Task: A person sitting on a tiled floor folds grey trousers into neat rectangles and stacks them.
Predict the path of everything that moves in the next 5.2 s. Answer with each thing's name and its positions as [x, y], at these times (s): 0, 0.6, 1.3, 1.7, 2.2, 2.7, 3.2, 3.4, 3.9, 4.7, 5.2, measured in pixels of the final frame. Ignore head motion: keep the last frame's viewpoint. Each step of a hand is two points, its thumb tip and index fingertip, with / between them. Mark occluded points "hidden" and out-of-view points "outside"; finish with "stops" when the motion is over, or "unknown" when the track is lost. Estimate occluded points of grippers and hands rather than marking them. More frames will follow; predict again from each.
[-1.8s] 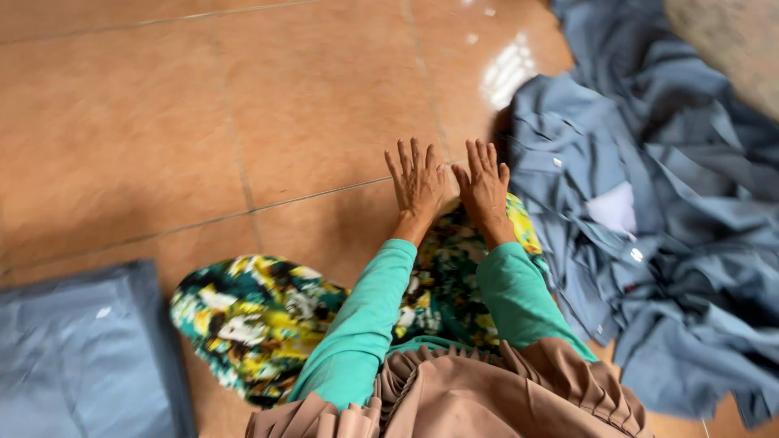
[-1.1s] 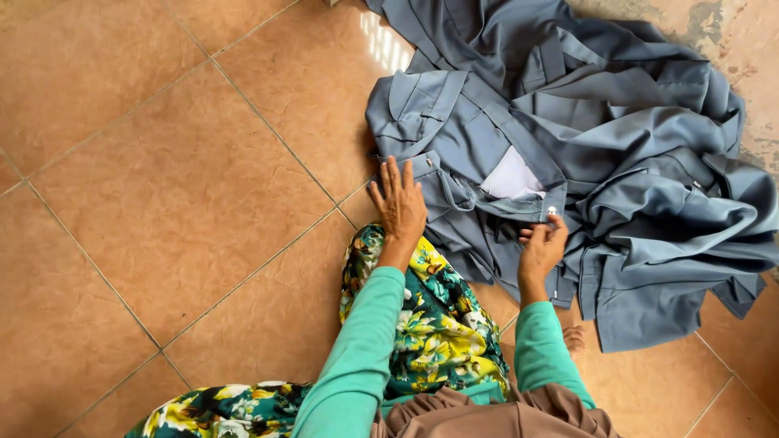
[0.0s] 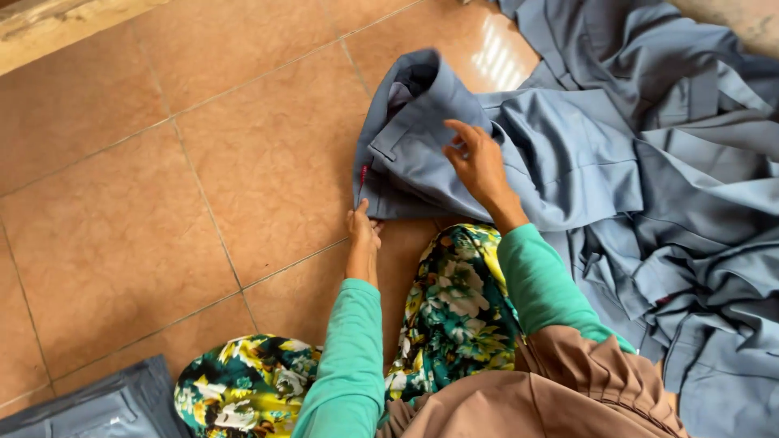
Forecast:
grey-blue trousers: [505, 152] [485, 168] [467, 171] [447, 173] [433, 189] [431, 200] [412, 196] [420, 189] [433, 192] [422, 201] [365, 224]
left hand: [364, 193]/[350, 207] [361, 202]/[358, 213] [340, 231]/[342, 238] [330, 242]/[324, 249] [301, 275]/[296, 276] [285, 165]/[284, 184] [237, 186]/[240, 192] [249, 189]/[236, 193] [309, 255]/[296, 265] [296, 273]/[270, 284] [231, 300]/[217, 314]
right hand: [445, 152]/[446, 123] [418, 148]/[401, 133] [355, 219]/[348, 201] [341, 239]/[324, 229] [338, 277]/[319, 262] [368, 196]/[358, 192] [371, 132]/[375, 129] [376, 130]/[370, 114] [386, 199]/[382, 185] [359, 260]/[359, 234] [343, 305]/[324, 284]

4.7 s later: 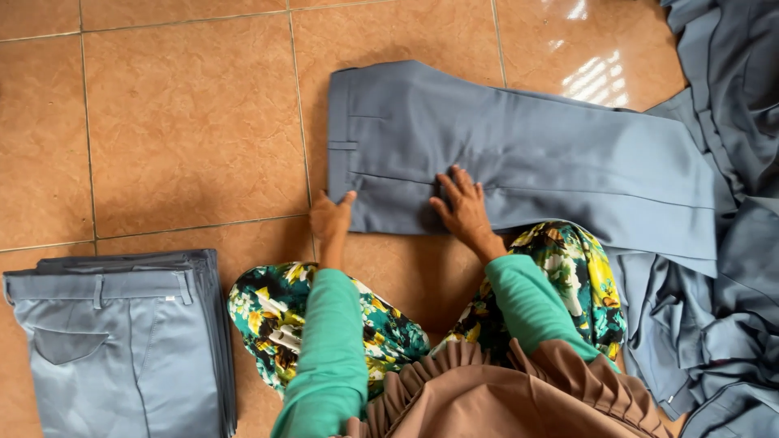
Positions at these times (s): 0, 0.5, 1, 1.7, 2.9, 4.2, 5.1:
grey-blue trousers: [517, 164] [455, 168] [456, 161] [448, 163] [350, 176] [299, 170] [294, 177]
left hand: [352, 193]/[320, 195] [292, 198]/[273, 207] [401, 207]/[405, 221] [397, 221]/[410, 246] [375, 216]/[383, 224] [410, 194]/[377, 172] [512, 240]/[516, 212]
right hand: [430, 202]/[439, 176] [398, 240]/[386, 214] [449, 210]/[436, 206] [475, 226]/[470, 193] [399, 239]/[394, 209] [400, 210]/[378, 191] [556, 158]/[507, 162]

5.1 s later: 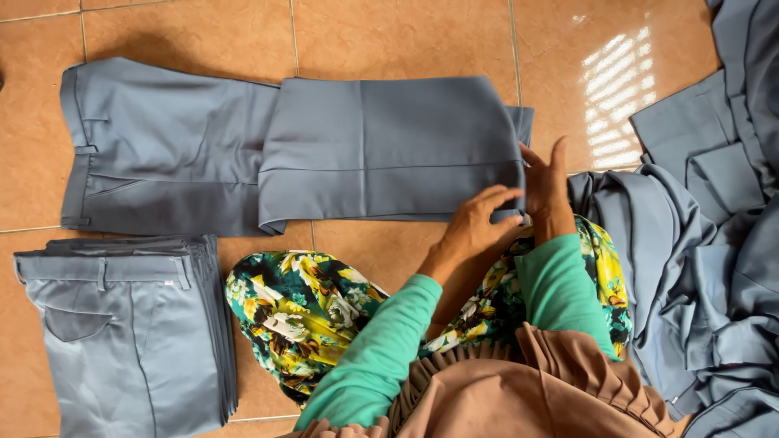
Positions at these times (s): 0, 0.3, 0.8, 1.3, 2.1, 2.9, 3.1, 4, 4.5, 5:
grey-blue trousers: [298, 152] [306, 154] [309, 155] [304, 156] [301, 154] [304, 152] [303, 155] [315, 158] [318, 160] [403, 160]
left hand: [518, 220]/[524, 192] [456, 207]/[468, 218] [316, 195]/[328, 195] [298, 196]/[305, 216] [328, 198]/[293, 200] [363, 102]/[356, 92] [357, 100]/[351, 99] [401, 166]/[384, 144] [408, 174]/[388, 157] [521, 174]/[506, 158]
right hand: [566, 137]/[515, 141] [521, 152]/[553, 118] [522, 182]/[538, 153] [509, 195]/[525, 169] [503, 169]/[520, 140] [485, 147]/[496, 125] [483, 147]/[491, 126] [520, 162]/[552, 134] [515, 179]/[537, 173] [662, 161]/[655, 133]

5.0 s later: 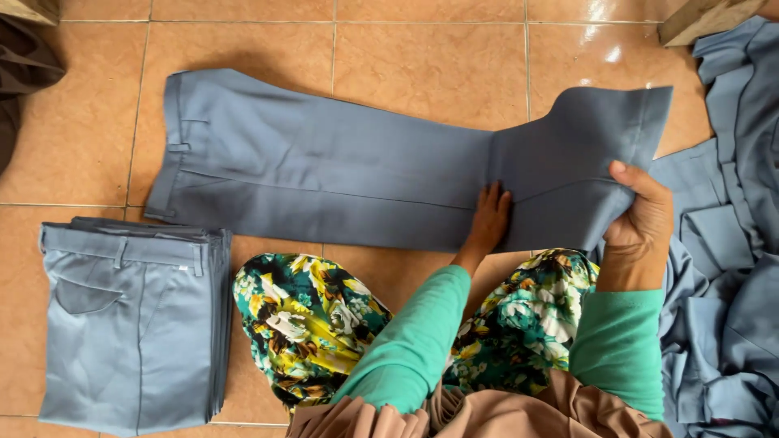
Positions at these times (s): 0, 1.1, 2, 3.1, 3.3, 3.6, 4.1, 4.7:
grey-blue trousers: [402, 170] [369, 168] [366, 177] [392, 173] [392, 186] [391, 187] [437, 189] [424, 192]
left hand: [508, 197]/[497, 184] [377, 185]/[371, 165] [381, 179]/[375, 158] [453, 262]/[445, 232] [444, 290]/[445, 283] [441, 287]/[442, 287] [382, 225]/[380, 214] [361, 226]/[333, 216]
right hand: [618, 173]/[613, 151] [496, 181]/[502, 167] [482, 193]/[493, 175] [500, 173]/[517, 181] [412, 163]/[425, 162] [377, 228]/[377, 213] [461, 241]/[450, 211] [453, 247]/[454, 214]

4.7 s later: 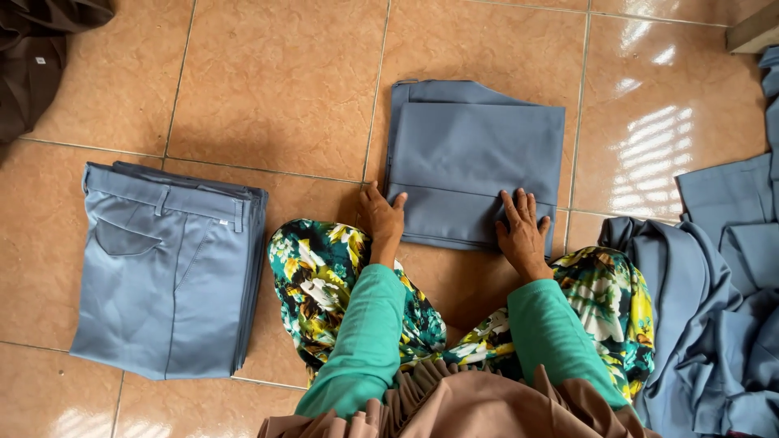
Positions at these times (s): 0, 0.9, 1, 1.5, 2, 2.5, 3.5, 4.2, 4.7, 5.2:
grey-blue trousers: [475, 167] [390, 192] [397, 181] [457, 155] [472, 162] [468, 155] [471, 157] [472, 162] [477, 167] [463, 211]
left hand: [404, 196]/[376, 183] [408, 198]/[377, 188] [448, 174]/[396, 170] [475, 240]/[473, 260] [386, 198]/[369, 200] [454, 167]/[445, 136] [418, 141]/[421, 121] [462, 149]/[461, 123] [498, 244]/[487, 255] [476, 279]/[450, 281]
right hand: [499, 226]/[504, 192] [474, 254]/[466, 246] [477, 243]/[475, 224] [505, 225]/[514, 207] [540, 225]/[547, 209] [467, 121]/[459, 99] [445, 143]/[448, 117] [533, 167]/[554, 145] [524, 223]/[540, 214] [544, 184]/[553, 196]

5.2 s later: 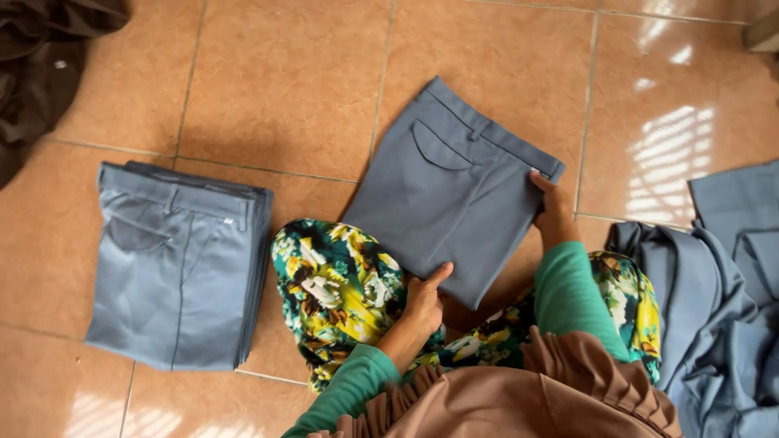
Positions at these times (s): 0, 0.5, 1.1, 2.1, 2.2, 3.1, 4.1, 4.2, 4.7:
grey-blue trousers: [450, 192] [425, 198] [129, 273] [170, 289] [164, 292] [151, 283] [151, 283] [151, 283] hidden
left hand: [458, 256]/[437, 259] [369, 264]/[370, 250] [157, 378]/[130, 367] [204, 369]/[159, 384] [187, 376]/[144, 407] [231, 243]/[195, 234] [431, 189]/[420, 166] [455, 187]/[446, 163] [710, 300]/[724, 279]
right hand: [530, 166]/[542, 178] [515, 112]/[509, 102] [203, 197]/[224, 174] [225, 246]/[241, 211] [225, 242]/[240, 204] [239, 237]/[219, 210] [457, 195]/[476, 166] [486, 194]/[507, 166] [719, 304]/[757, 303]

